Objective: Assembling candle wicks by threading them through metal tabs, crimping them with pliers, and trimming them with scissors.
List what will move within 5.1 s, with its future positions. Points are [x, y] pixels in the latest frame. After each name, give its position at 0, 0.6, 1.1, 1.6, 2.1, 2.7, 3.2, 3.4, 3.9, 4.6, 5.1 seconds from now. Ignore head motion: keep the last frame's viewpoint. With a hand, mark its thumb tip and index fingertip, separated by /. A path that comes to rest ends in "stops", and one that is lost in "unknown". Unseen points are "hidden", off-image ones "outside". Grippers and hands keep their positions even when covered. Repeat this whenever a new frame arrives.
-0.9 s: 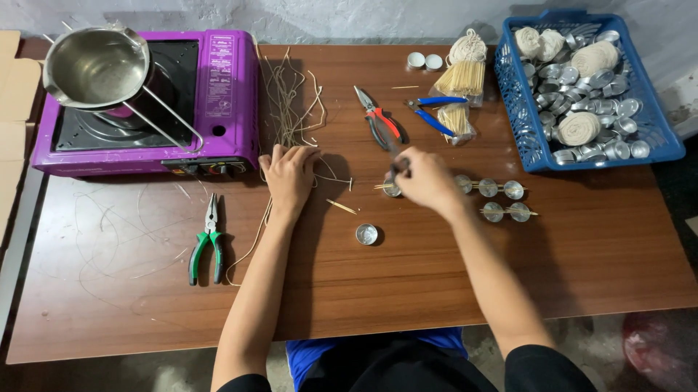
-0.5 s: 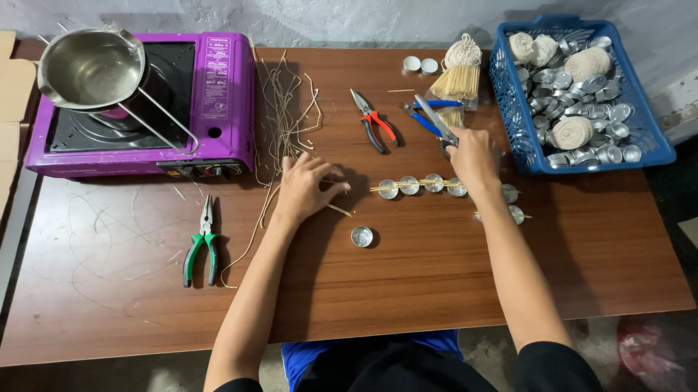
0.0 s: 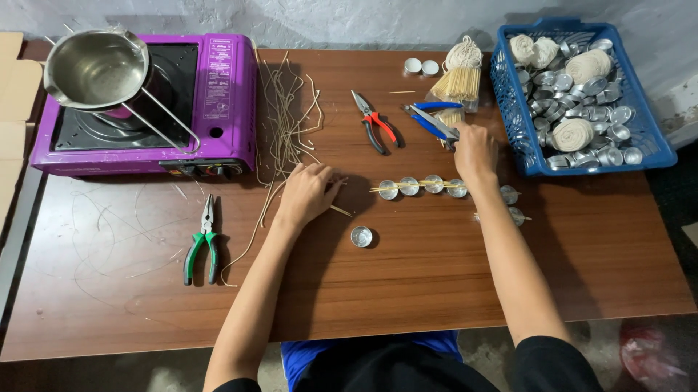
short wick with metal tab: [336, 181] [331, 180] [333, 181] [369, 188] [374, 185] [375, 186] [375, 186] [376, 184] [376, 185] [373, 187] [373, 193]
wooden toothpick wick holder: [340, 210] [340, 210] [340, 203] [394, 179] [391, 180] [393, 180] [391, 182] [394, 180] [391, 184] [388, 187] [379, 190]
left hand: [341, 184]/[339, 177] [323, 161]/[325, 157] [328, 165]/[327, 161] [369, 188]/[365, 182] [369, 187]/[366, 180] [374, 190]/[371, 186] [373, 193]/[372, 187] [371, 188]/[369, 183] [373, 191]/[372, 189] [371, 189]/[363, 176] [376, 193]/[375, 187]
right hand: [457, 145]/[452, 131] [349, 205]/[347, 197] [348, 208]/[350, 204] [386, 185]/[389, 173] [389, 182]/[393, 176] [384, 183]/[388, 178] [381, 186]/[386, 179] [389, 182]/[394, 176] [383, 187]/[389, 181] [382, 188]/[385, 185] [382, 192]/[385, 189]

